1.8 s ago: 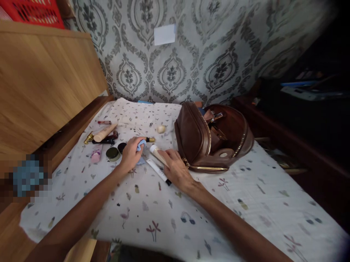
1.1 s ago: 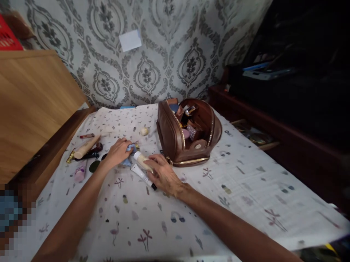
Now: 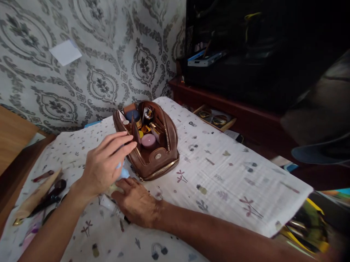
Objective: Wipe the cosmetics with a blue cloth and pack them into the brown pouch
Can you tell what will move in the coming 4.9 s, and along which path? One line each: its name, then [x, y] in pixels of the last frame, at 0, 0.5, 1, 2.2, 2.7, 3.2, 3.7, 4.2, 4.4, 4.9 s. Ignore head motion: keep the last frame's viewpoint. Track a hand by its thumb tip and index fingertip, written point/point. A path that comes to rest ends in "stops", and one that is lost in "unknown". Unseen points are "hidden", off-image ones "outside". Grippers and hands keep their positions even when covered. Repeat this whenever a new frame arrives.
blue cloth: [123, 172] [119, 172] [25, 207] [3, 241] [28, 220] [25, 221] [37, 232] [65, 247] [59, 251] outside
round jar with pale pink lid: hidden hidden hidden hidden hidden hidden [50, 198] [83, 224] [82, 220] outside
left hand: [119, 150]/[139, 142] [117, 156]/[135, 145] [13, 195]/[21, 183] outside/[2, 218] [42, 191]/[33, 200] [42, 192]/[37, 193] [55, 210]/[47, 189] [85, 238]/[84, 206] [71, 237]/[69, 215] [51, 252]/[81, 229]
right hand: [118, 201]/[114, 197] [121, 200]/[115, 197] [118, 195]/[110, 194] [114, 196]/[111, 190] [114, 195]/[111, 190] [116, 195]/[110, 191] [114, 196]/[109, 190] [72, 229]/[85, 209] [76, 223]/[91, 202] [67, 246]/[77, 232]

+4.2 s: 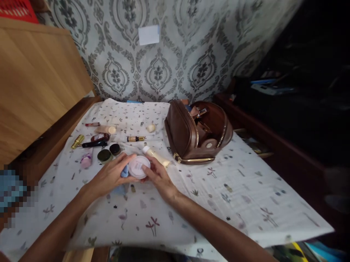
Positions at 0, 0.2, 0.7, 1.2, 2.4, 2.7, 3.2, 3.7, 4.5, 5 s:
blue cloth: [124, 175] [131, 173] [126, 180] [122, 181] [127, 180] [137, 197] [138, 173] [127, 167] [128, 169] [134, 164]
round jar with pale pink lid: [139, 167] [145, 163] [141, 179] [138, 177] [140, 177] [144, 180] [147, 176] [140, 173] [138, 175] [144, 171]
left hand: [137, 176]/[138, 156] [137, 169]/[140, 155] [144, 167]/[154, 166] [135, 157]/[142, 161] [137, 168]/[146, 163] [145, 191]/[158, 179] [141, 171]/[149, 161] [131, 157]/[136, 155] [132, 158]/[140, 157] [138, 165]/[140, 149]
right hand: [141, 164]/[140, 158] [146, 162]/[146, 156] [145, 171]/[141, 168] [141, 179]/[138, 159] [138, 180]/[135, 167] [135, 193]/[135, 175] [138, 182]/[140, 162] [139, 183]/[140, 162] [135, 187]/[135, 166] [148, 169]/[139, 169]

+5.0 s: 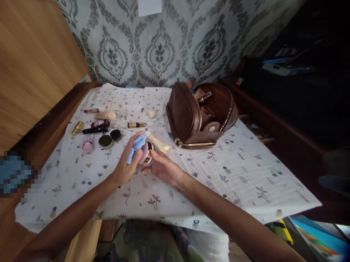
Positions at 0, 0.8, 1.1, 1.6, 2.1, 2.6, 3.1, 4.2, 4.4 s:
blue cloth: [137, 146] [156, 143] [200, 144] [201, 147] [202, 151] [203, 152] [201, 153] [243, 89] [218, 106]
round jar with pale pink lid: [147, 154] [180, 136] [236, 99] [211, 110] [199, 124] [199, 128] [198, 130] [240, 120] [240, 120]
left hand: [140, 147]/[142, 133] [164, 132]/[163, 128] [193, 140]/[211, 126] [189, 144]/[213, 136] [186, 148]/[211, 142] [185, 148]/[213, 142] [185, 148]/[212, 141] [238, 105]/[251, 63] [205, 114]/[211, 97]
right hand: [150, 150]/[141, 152] [193, 137]/[177, 128] [252, 96]/[229, 89] [214, 120]/[212, 104] [209, 131]/[203, 123] [211, 136]/[208, 126] [210, 132]/[203, 127] [241, 78]/[235, 90] [220, 103]/[219, 106]

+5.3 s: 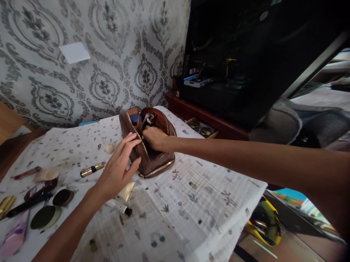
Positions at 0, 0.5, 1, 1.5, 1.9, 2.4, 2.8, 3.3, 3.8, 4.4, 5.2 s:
blue cloth: [138, 143] [123, 154] [80, 182] [93, 185] [79, 194] [79, 196] [92, 209] [93, 213] [81, 222] [82, 206] [93, 209]
white tube with black cap: [119, 207] [119, 207] [119, 207] [119, 207] [108, 203] [107, 203] [107, 196] [114, 189] [108, 196] [104, 199] [100, 197]
left hand: [139, 157]/[143, 142] [121, 164]/[115, 133] [75, 179]/[79, 169] [93, 184]/[98, 173] [78, 188]/[84, 179] [76, 189]/[82, 179] [91, 199]/[101, 193] [97, 204]/[104, 194] [88, 195]/[90, 209] [83, 199]/[91, 186] [97, 202]/[105, 205]
right hand: [148, 142]/[143, 140] [115, 146]/[120, 148] [113, 196]/[117, 181] [115, 190]/[112, 179] [109, 213]/[118, 203] [105, 208]/[112, 208] [99, 204]/[109, 190] [99, 200]/[114, 186] [100, 201]/[110, 191] [97, 204]/[109, 196] [91, 219]/[105, 209]

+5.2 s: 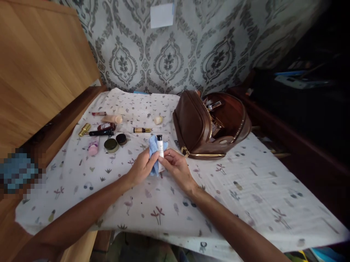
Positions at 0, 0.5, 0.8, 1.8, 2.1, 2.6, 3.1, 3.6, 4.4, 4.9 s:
blue cloth: [154, 154] [154, 162] [152, 162] [155, 163] [154, 163] [160, 164] [198, 163] [226, 152] [226, 156] [223, 157]
white tube with black cap: [160, 149] [160, 152] [159, 152] [159, 169] [159, 168] [171, 163] [220, 166] [270, 160] [295, 141] [224, 119]
left hand: [161, 151]/[160, 157] [158, 148]/[155, 157] [162, 153]/[157, 156] [166, 162]/[164, 156] [166, 160]/[164, 156] [170, 165]/[166, 163] [211, 164]/[195, 167] [223, 148]/[231, 137] [217, 154]/[234, 142] [216, 155]/[232, 142]
right hand: [156, 159]/[160, 160] [153, 162]/[163, 164] [155, 163]/[162, 165] [166, 153]/[171, 155] [168, 151]/[168, 151] [183, 155]/[182, 154] [243, 164]/[234, 162] [296, 161]/[288, 158] [313, 144]/[314, 138] [228, 116]/[226, 117]

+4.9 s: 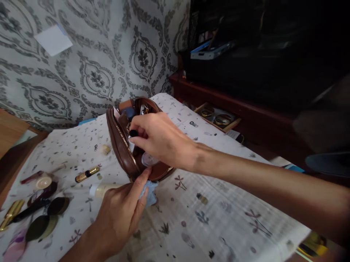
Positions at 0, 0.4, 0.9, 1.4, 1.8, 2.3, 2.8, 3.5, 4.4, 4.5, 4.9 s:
blue cloth: [149, 193] [148, 195] [149, 196] [150, 196] [149, 198] [150, 197] [150, 194] [143, 202] [84, 195] [90, 197] [74, 218]
white tube with black cap: [132, 141] [124, 133] hidden hidden hidden hidden hidden hidden hidden hidden hidden
cream tube with white cap: [103, 191] [103, 191] [103, 191] [103, 191] [103, 191] [103, 191] [103, 191] [103, 191] [104, 194] [108, 197] [95, 210]
left hand: [145, 190]/[154, 164] [146, 191]/[152, 165] [148, 193]/[153, 164] [148, 193]/[152, 169] [148, 193]/[152, 167] [148, 191]/[151, 169] [147, 190]/[151, 168] [140, 198]/[145, 171] [80, 195]/[90, 180] [87, 201]/[96, 184] [76, 202]/[84, 205]
right hand: [135, 137]/[133, 138] [132, 136]/[121, 138] [129, 136]/[119, 135] [125, 130]/[115, 112] [124, 132]/[119, 125] [125, 131]/[119, 126] [132, 136]/[119, 122] unknown

